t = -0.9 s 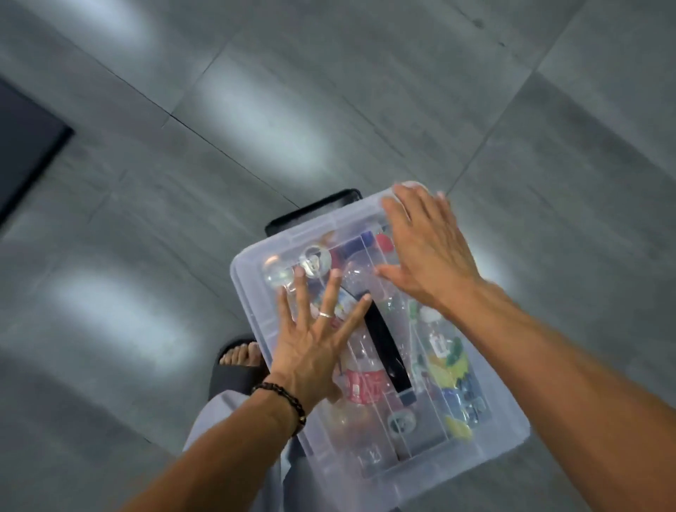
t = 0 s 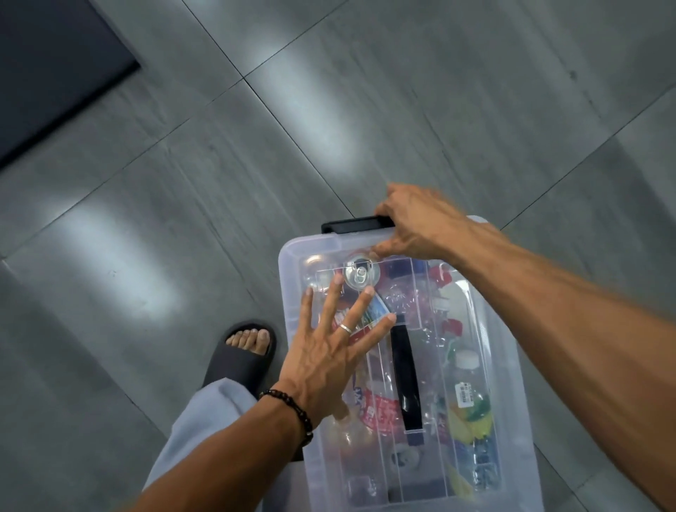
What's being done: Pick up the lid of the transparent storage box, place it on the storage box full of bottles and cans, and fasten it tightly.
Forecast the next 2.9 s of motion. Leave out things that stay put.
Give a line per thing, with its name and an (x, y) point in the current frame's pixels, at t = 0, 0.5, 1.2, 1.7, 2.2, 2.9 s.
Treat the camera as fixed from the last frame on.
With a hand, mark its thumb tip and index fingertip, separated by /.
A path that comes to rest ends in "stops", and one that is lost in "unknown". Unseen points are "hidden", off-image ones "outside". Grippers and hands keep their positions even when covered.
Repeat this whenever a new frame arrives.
transparent box lid with black handle: (405, 375) (404, 376) (405, 364) (413, 378) (422, 408) (433, 427)
black box latch: (370, 223) (382, 228) (388, 228) stops
left hand: (351, 409)/(390, 308) (354, 410)/(390, 308) (354, 446)/(455, 425) (337, 449)/(447, 446) (354, 508)/outside outside/(476, 500)
right hand: (361, 253)/(390, 229) (379, 260)/(403, 212) (402, 440)/(483, 402) outside outside/(399, 495) outside

